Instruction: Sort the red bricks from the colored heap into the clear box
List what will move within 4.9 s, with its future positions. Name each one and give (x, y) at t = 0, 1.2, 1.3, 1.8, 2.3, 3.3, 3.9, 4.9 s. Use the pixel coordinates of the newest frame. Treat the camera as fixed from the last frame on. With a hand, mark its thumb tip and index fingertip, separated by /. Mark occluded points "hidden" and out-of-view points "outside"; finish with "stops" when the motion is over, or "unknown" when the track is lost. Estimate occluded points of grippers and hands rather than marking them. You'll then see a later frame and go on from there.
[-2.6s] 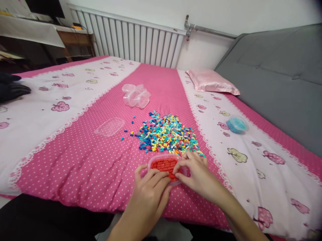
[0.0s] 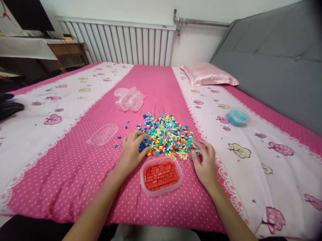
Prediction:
clear plastic box of red bricks: (161, 176) (161, 176) (161, 176) (161, 176) (161, 176) (161, 176) (162, 170) (163, 164)
left hand: (149, 145)/(149, 138) (147, 153)/(146, 149) (146, 153)/(144, 148) (142, 155)/(140, 153) (138, 155)/(139, 152) (137, 158)/(140, 156) (159, 180)/(146, 150) (161, 188)/(153, 158)
right hand: (193, 150)/(191, 142) (198, 152)/(196, 147) (198, 152)/(197, 147) (193, 151)/(191, 145) (175, 145)/(172, 137) (173, 145)/(170, 143) (172, 143)/(168, 144) (165, 129)/(164, 129)

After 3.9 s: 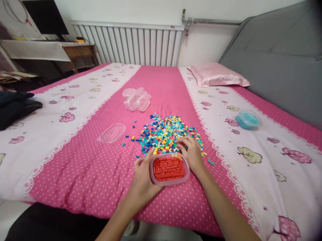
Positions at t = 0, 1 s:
clear plastic box of red bricks: (170, 169) (170, 162)
left hand: (166, 179)/(154, 149) (169, 186)/(161, 157)
right hand: (179, 144)/(175, 144) (172, 129)/(172, 129)

